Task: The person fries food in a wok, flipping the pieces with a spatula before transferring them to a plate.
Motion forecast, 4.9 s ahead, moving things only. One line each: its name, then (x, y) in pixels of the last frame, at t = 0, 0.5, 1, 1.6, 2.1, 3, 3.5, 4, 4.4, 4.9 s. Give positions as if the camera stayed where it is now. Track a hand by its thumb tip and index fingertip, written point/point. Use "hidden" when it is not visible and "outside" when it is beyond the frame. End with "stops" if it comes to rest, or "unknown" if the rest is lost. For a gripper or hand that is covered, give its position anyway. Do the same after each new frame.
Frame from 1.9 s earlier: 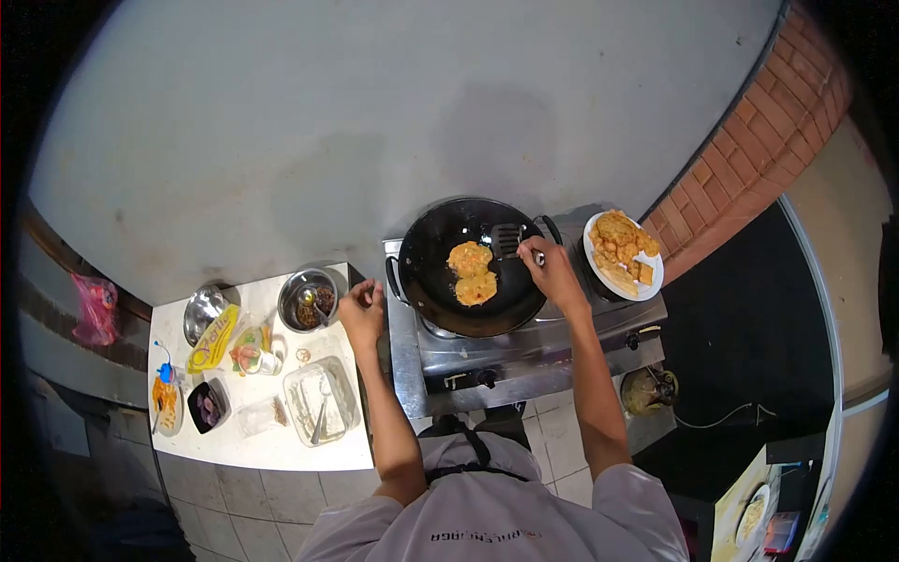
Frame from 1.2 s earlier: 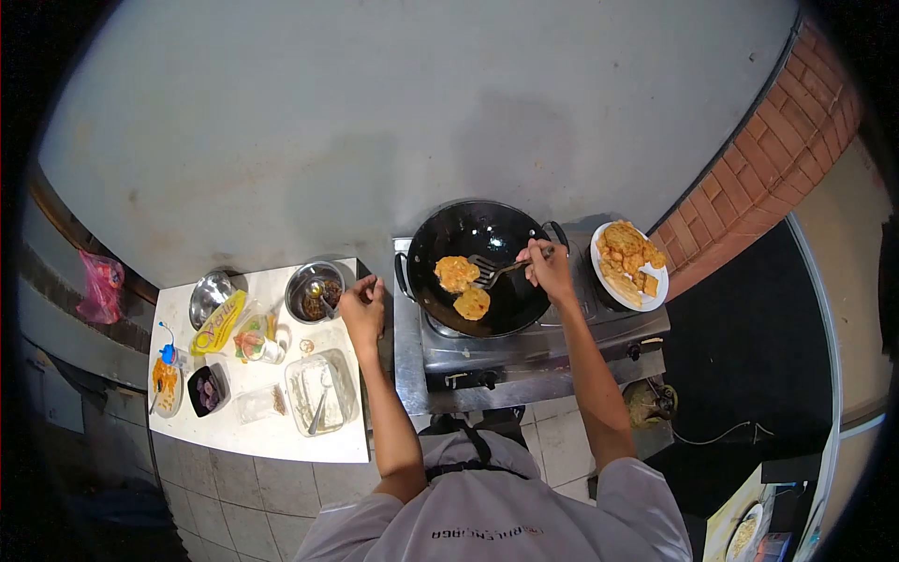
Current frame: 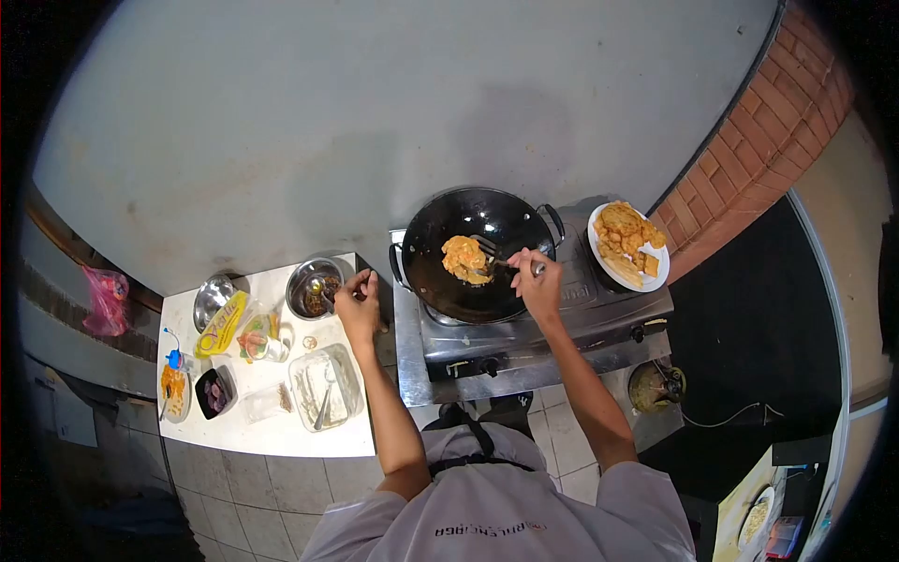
slotted metal spatula: (490, 254) (468, 258) (498, 253) (472, 288) (466, 283) (459, 279) (478, 263) (513, 283) (493, 284) (489, 279)
larger golden fritter: (464, 256) (454, 280) (460, 266) stops
left hand: (374, 274)/(366, 273) (379, 273)/(371, 269) (371, 274)/(362, 273) (389, 276)/(379, 271) (394, 272)/(383, 267) (394, 265)/(387, 261) (386, 273)/(379, 273) (394, 289)/(384, 287) (404, 305)/(392, 302) (394, 306)/(383, 301)
right hand: (525, 250)/(516, 266) (481, 299)/(487, 297) (531, 273)/(529, 278) (525, 270)/(518, 284) (517, 264)/(507, 281) (510, 262)/(498, 280) (527, 256)/(517, 266) (533, 240)/(536, 261) (525, 240)/(524, 264) (527, 240)/(521, 264)

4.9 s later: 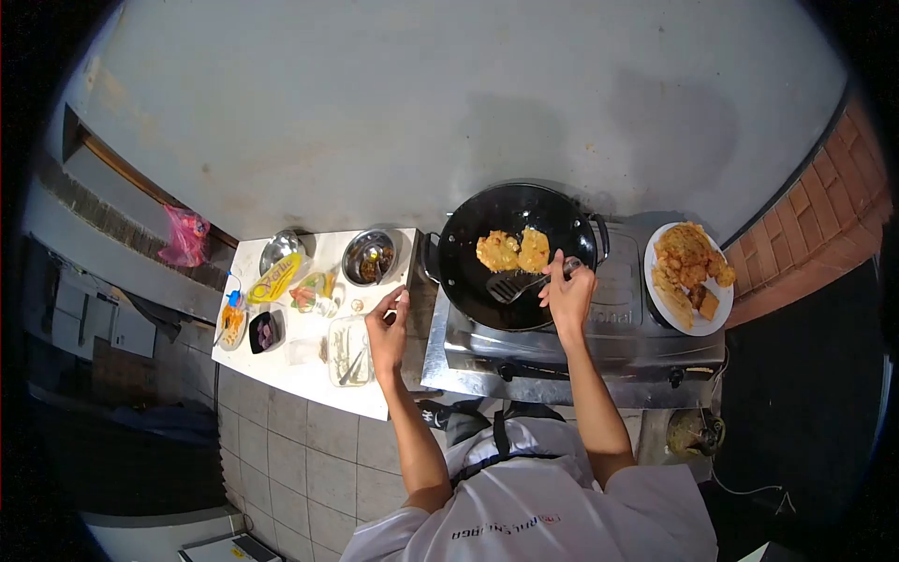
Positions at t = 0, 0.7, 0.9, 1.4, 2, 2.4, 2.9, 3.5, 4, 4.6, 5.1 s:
slotted metal spatula: (507, 287) (495, 271) (492, 264) (487, 264) (517, 256) (467, 250) (516, 286) (522, 280) (506, 271) (504, 252) (495, 243)
larger golden fritter: (497, 251) (496, 248) (492, 241) (485, 239) (511, 235) (467, 276) (478, 273) (478, 273) (475, 265) (474, 244) (468, 242)
left hand: (406, 295)/(402, 288) (399, 262)/(400, 253) (400, 258)/(402, 250) (400, 262)/(401, 254) (395, 284)/(395, 276) (390, 295)/(391, 288) (389, 291)/(387, 283) (394, 289)/(394, 281) stops
right hand: (556, 253)/(547, 277) (540, 260)/(531, 275) (537, 262)/(528, 271) (534, 277)/(525, 279) (537, 249)/(538, 254) (479, 256)/(486, 253) (558, 246)/(557, 269) (554, 255)/(559, 274) (561, 252)/(555, 265) (564, 254)/(554, 261) (520, 261)/(522, 261)

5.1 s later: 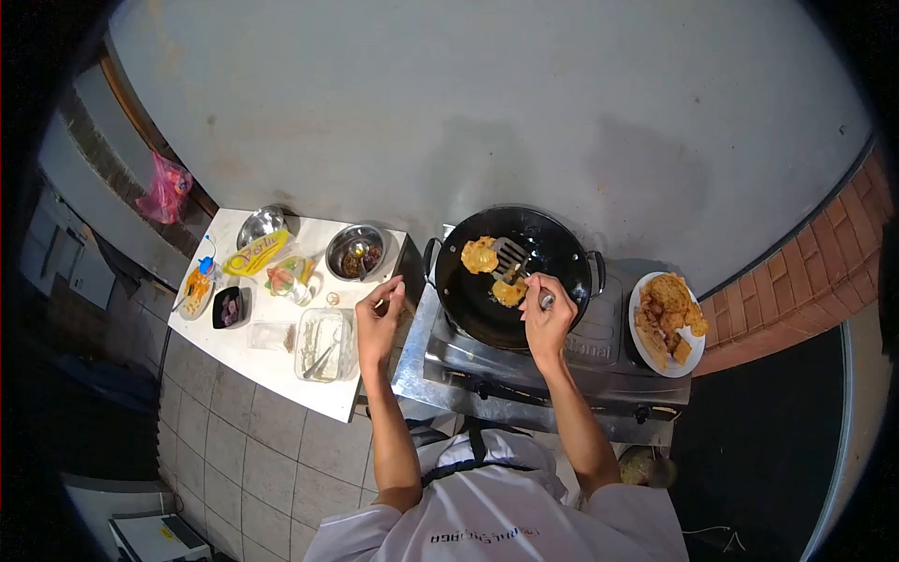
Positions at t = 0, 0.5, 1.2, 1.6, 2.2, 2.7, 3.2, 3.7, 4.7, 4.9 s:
slotted metal spatula: (510, 260) (497, 253) (541, 271) (517, 293) (513, 283) (516, 276) (527, 273) (559, 287) (548, 296) (548, 294)
larger golden fritter: (479, 254) (471, 255) (498, 281) stops
left hand: (403, 288)/(401, 278) (393, 293)/(391, 283) (390, 299)/(387, 290) (409, 298)/(406, 290) (420, 303)/(417, 300) (427, 291)/(427, 293) (423, 281)/(423, 279) (429, 253)/(422, 249) (423, 270)/(418, 267) (422, 262)/(417, 263)
right hand: (531, 281)/(532, 282) (519, 278)/(518, 278) (597, 277)/(586, 283) (571, 283)/(561, 292) (558, 275)/(554, 283) (552, 270)/(550, 278) (579, 274)/(574, 278) (581, 282)/(584, 286) (575, 264)/(578, 271) (578, 264)/(579, 272)

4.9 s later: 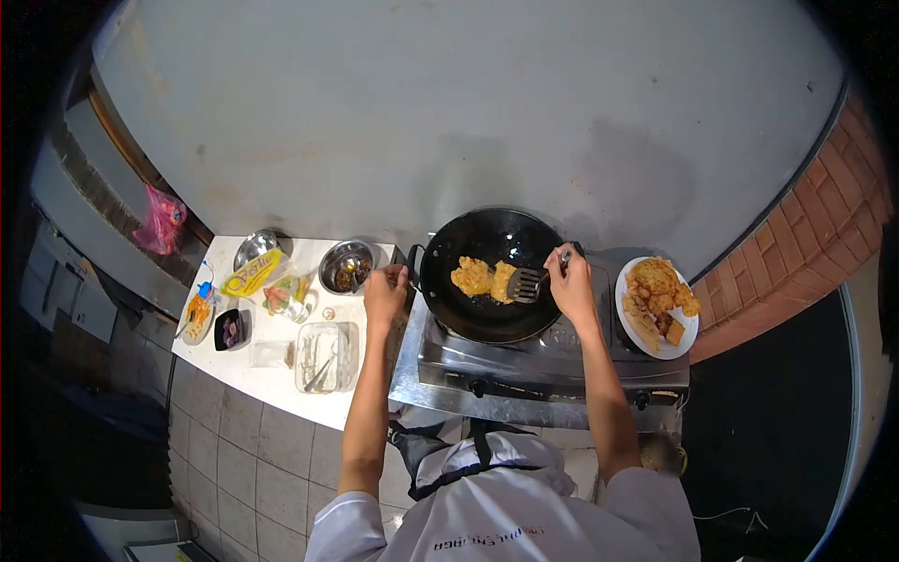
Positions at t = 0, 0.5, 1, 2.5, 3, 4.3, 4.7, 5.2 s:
slotted metal spatula: (527, 285) (488, 272) (479, 280) (515, 283) (506, 282) (488, 280) (490, 282) (492, 286)
right hand: (553, 254)/(555, 261) (536, 264)/(530, 271) (510, 287)/(520, 302) (550, 277)/(556, 297) (544, 277)/(545, 294) (518, 274)/(522, 278) (513, 278)/(517, 281) (520, 275)/(520, 284)

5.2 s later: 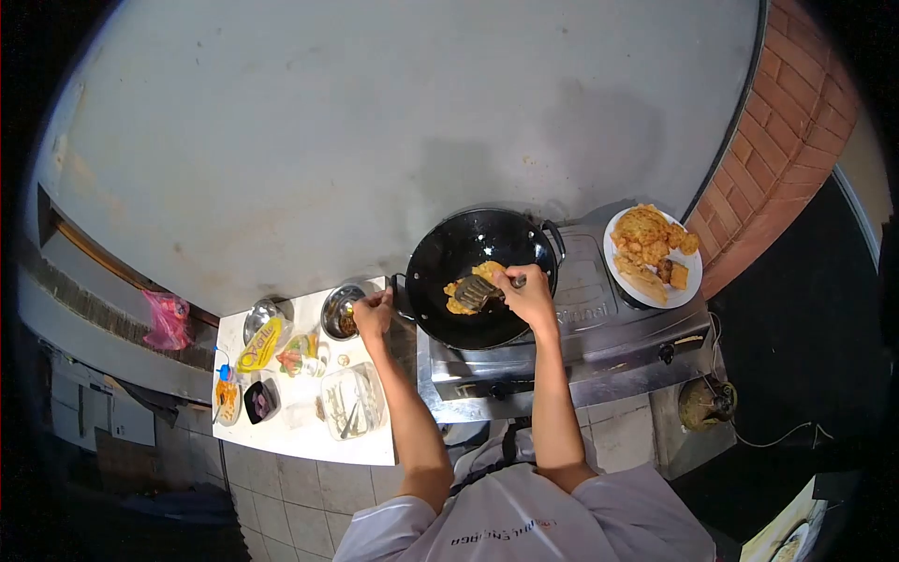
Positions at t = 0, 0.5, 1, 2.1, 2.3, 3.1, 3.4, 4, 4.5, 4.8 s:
left hand: (391, 293)/(383, 296) (377, 299)/(374, 299) (397, 301)/(396, 300) (389, 290)/(386, 292) (388, 290)/(384, 292) (395, 297)/(391, 299) (395, 296)/(391, 297) (392, 301)/(388, 301) (395, 329)/(389, 329) (388, 327)/(382, 325)
right hand: (497, 273)/(502, 281) (513, 268)/(515, 282) (511, 270)/(513, 286) (513, 269)/(514, 282) (512, 267)/(514, 282) (516, 276)/(513, 289) (516, 276)/(514, 289) (523, 269)/(525, 285) (515, 270)/(516, 282) (494, 284)/(501, 294)

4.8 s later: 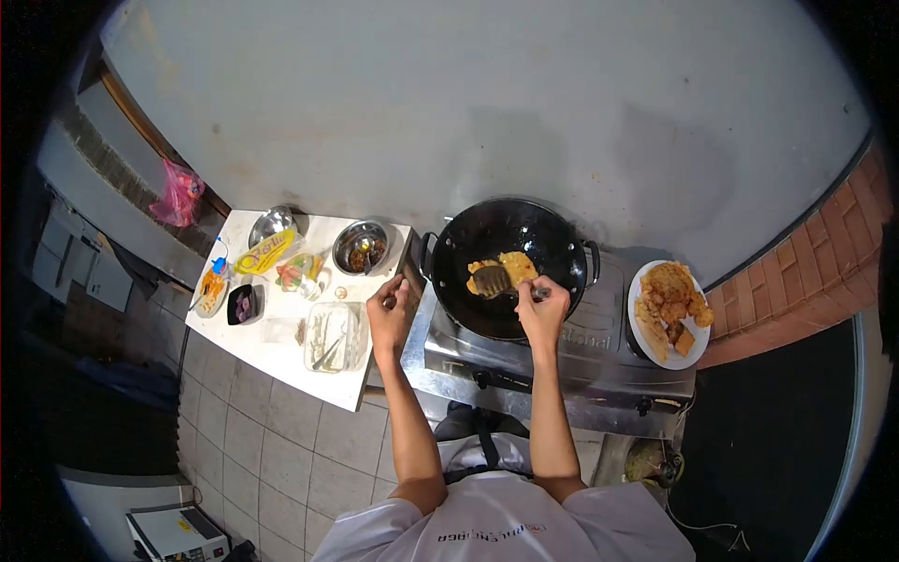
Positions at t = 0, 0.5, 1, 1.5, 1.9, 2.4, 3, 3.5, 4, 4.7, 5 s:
slotted metal spatula: (493, 281) (498, 278) (496, 278) (544, 269) (533, 277) (520, 276) (504, 239) (518, 252) (514, 262) (519, 281) (502, 278)
smaller golden fritter: (517, 267) (517, 267) (517, 267) (517, 267) (517, 267) (504, 260) (491, 234) (496, 257) (496, 267) (483, 258) (483, 258)
left hand: (407, 283)/(400, 278) (402, 261)/(398, 256) (408, 251)/(405, 245) (414, 244)/(411, 240) (423, 249)/(420, 245) (417, 246)/(412, 238) (412, 238)/(413, 233) stops
right hand: (524, 282)/(527, 293) (539, 282)/(538, 297) (531, 282)/(534, 292) (555, 255)/(567, 259) (559, 256)/(567, 262) (558, 263)/(559, 273) (532, 221)/(541, 234) (544, 241)/(548, 253) (538, 259)/(543, 271) (536, 262)/(547, 274) (527, 252)/(535, 268)

